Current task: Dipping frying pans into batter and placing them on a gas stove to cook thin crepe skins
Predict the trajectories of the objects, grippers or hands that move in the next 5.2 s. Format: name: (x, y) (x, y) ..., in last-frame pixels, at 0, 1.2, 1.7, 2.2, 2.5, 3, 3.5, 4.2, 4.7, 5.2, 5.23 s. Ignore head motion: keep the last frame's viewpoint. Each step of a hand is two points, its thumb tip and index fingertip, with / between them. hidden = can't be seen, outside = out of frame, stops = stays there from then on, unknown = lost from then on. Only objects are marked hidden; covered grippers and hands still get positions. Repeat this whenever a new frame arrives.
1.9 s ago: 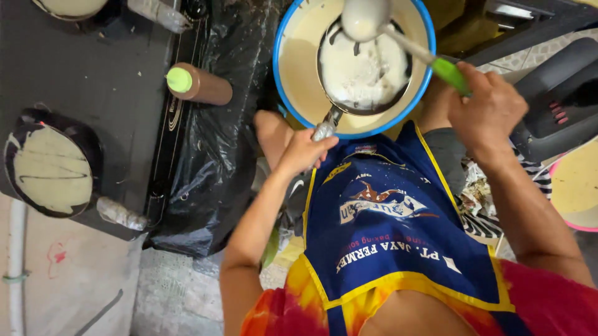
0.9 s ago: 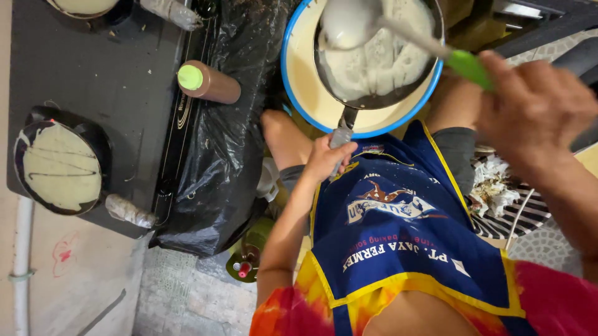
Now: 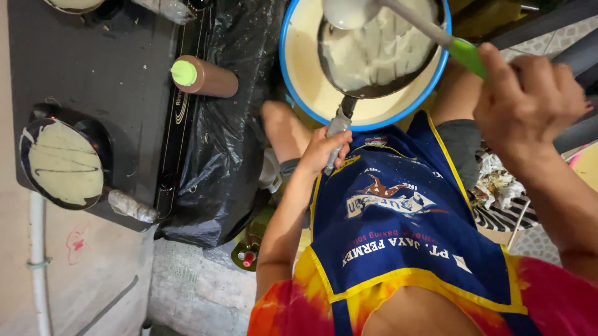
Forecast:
black frying pan with wrapped handle: (380, 39) (391, 40) (368, 46) (343, 36) (353, 36) (306, 63) (181, 65) (73, 156) (73, 163) stops
black frying pan with wrapped handle: (63, 162) (63, 162) (63, 162) (63, 162) (63, 162) (63, 162) (70, 200) outside hidden hidden hidden
ladle with green handle: (416, 21) (415, 8) outside (423, 78) (408, 96) (431, 106) stops
left hand: (350, 133)/(348, 140) (349, 135)/(343, 141) (334, 135)/(326, 142) (300, 130)/(281, 132) (302, 128)/(287, 122) (314, 133)/(322, 142) (203, 155)/(217, 162) (121, 212)/(145, 187) (221, 188)/(243, 186) (284, 121)/(295, 116) (300, 109)/(306, 104)
right hand: (501, 64)/(485, 47) (487, 51)/(474, 40) (508, 65)/(507, 25) (465, 97)/(471, 91) (423, 109)/(430, 99) (320, 150)/(318, 137) (77, 212)/(87, 215) (397, 51)/(366, 45) unknown

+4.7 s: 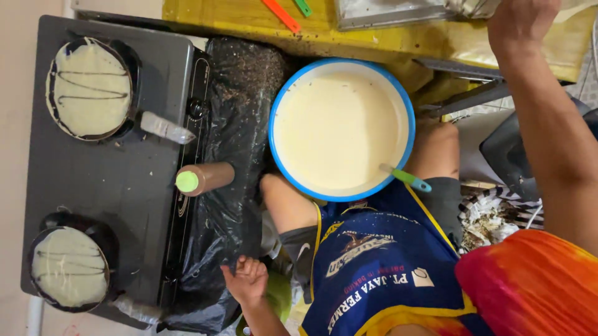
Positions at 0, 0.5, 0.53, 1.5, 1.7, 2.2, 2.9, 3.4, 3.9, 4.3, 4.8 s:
black frying pan with wrapped handle: hidden hidden hidden (188, 245) (277, 184) (344, 164) (178, 238) (282, 171) (314, 141) (308, 148) (321, 154)
ladle with green handle: (400, 175) (400, 175) (400, 175) (400, 175) (400, 175) (400, 175) (400, 175) (400, 175) (400, 175) (400, 175) (398, 144)
brown squeeze bottle with green cap: (206, 177) (206, 177) (206, 177) (243, 162) (336, 179) (396, 161) (223, 156) (212, 161) stops
left hand: (220, 267)/(241, 263) (275, 206)/(285, 199) (288, 196)/(293, 188) (260, 287)/(268, 296) (304, 251)/(305, 261) (343, 228)/(339, 237) (257, 289)/(260, 288) (302, 261)/(300, 263) (316, 224)/(314, 231) (316, 223)/(315, 230) (319, 216)/(316, 224)

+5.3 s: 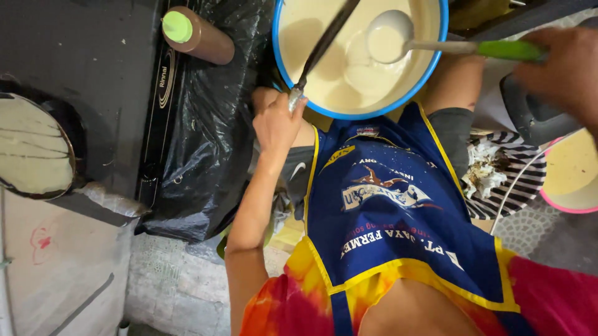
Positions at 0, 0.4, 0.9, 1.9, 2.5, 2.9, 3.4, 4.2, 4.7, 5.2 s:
black frying pan with wrapped handle: (329, 37) (324, 19) (314, 19) (383, 35) (395, 22) (393, 22) (340, 23) (344, 13) outside outside
ladle with green handle: (447, 47) (394, 22) (382, 2) (442, 23) (428, 18) (413, 29) (439, 9) (407, 92) (412, 94) (417, 96)
left hand: (306, 101)/(288, 109) (305, 82)/(305, 100) (318, 106)/(328, 111) (348, 113)/(340, 121) (357, 116)/(351, 123) (354, 114)/(350, 123) (319, 110)/(304, 119) (312, 108)/(299, 108) (317, 69)/(320, 89) outside
right hand: (522, 65)/(522, 42) (466, 63)/(465, 30) (453, 49)/(455, 16) (481, 79)/(494, 51) (482, 78)/(492, 45) (478, 81)/(475, 51) (482, 69)/(490, 44) (414, 101)/(412, 83) outside outside

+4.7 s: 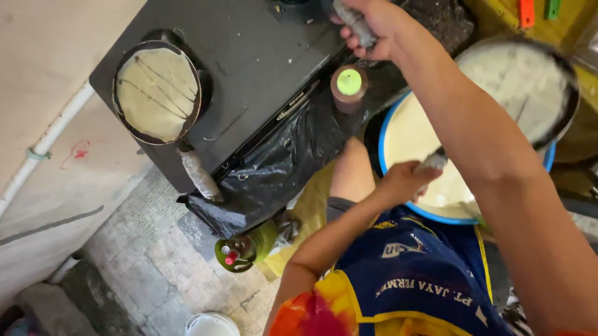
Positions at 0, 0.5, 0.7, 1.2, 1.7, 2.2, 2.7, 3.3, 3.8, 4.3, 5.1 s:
black frying pan with wrapped handle: (514, 93) outside outside outside stops
black frying pan with wrapped handle: (341, 5) outside outside (485, 57) (384, 75) (300, 90) (289, 129) (489, 193) (396, 122) (295, 125) (470, 156)
ladle with green handle: (488, 223) (491, 227) (491, 227) (491, 227) (491, 227) (491, 227) (491, 227) (491, 227) (491, 227) (516, 220) (568, 205)
brown squeeze bottle with green cap: (349, 89) (349, 89) (349, 89) (349, 89) (349, 89) (349, 89) (418, 110) (531, 252) (510, 155) (428, 130) (331, 99)
left hand: (439, 170)/(427, 184) (314, 12)/(322, 29) (314, 15)/(316, 15) (292, 138)/(305, 164) (414, 155)/(405, 163) (358, 208)/(349, 184) (311, 215)/(307, 226) (426, 234)/(405, 236) (372, 207)/(364, 206) (334, 230)/(325, 230) (394, 189)/(372, 184)
right hand: (342, 0)/(333, 22) outside/(558, 36) outside/(570, 144) outside outside (373, 145)/(364, 162) (401, 114)/(433, 86) (483, 251)/(524, 233) (490, 154)/(529, 129) (353, 142)/(371, 110) outside

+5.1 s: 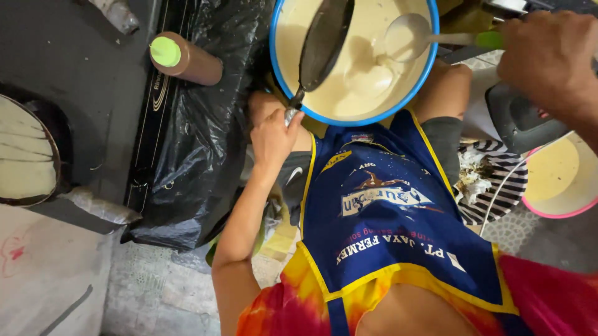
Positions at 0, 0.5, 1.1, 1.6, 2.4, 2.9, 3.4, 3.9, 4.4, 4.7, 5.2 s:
black frying pan with wrapped handle: (327, 39) (327, 28) (309, 28) (365, 41) (391, 33) (394, 25) (386, 32) (377, 28) (343, 24) (358, 35) (340, 37)
ladle with green handle: (448, 39) (386, 32) (379, 9) (405, 24) (448, 5) (415, 14) outside outside (458, 13) (409, 84) (394, 109)
left hand: (301, 115)/(283, 122) (300, 88)/(301, 108) (324, 112)/(328, 124) (335, 85)/(330, 105) (365, 130)/(359, 140) (356, 126)/(349, 131) (340, 125)/(333, 131) (335, 125)/(329, 133) (307, 117)/(287, 123) (297, 113)/(279, 105) (303, 118)/(294, 122)
right hand: (519, 56)/(516, 41) (459, 62)/(446, 31) (480, 49)/(446, 17) (455, 67)/(458, 32) (511, 60)/(498, 26) (473, 68)/(477, 27) (501, 47)/(494, 23) (498, 71)/(502, 27) (483, 64)/(499, 38) (443, 99)/(437, 93) (412, 113)/(423, 109)

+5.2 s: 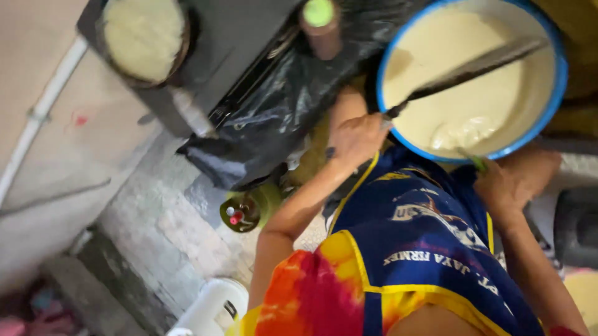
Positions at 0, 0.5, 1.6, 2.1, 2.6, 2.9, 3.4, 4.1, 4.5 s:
black frying pan with wrapped handle: (143, 37) (143, 37) outside outside outside outside (145, 114) (472, 106) (476, 101)
black frying pan with wrapped handle: (477, 68) (462, 79) (151, 20) (169, 28) stops
ladle with green handle: (472, 159) hidden (481, 169) stops
brown squeeze bottle with green cap: (321, 28) (321, 28) (321, 28) (321, 28) (321, 28) (321, 28) (319, 33) (541, 114) (552, 146)
left hand: (390, 125)/(378, 125) (385, 134)/(390, 124) (175, 98)/(188, 107) (190, 162)/(213, 162) (290, 114)/(303, 122) (434, 118)/(426, 79) (270, 171)/(263, 167) (411, 167)/(400, 176) (415, 164)/(404, 176)
right hand: (483, 172)/(498, 173) (267, 128)/(271, 127) (556, 108)/(527, 78) outside unknown

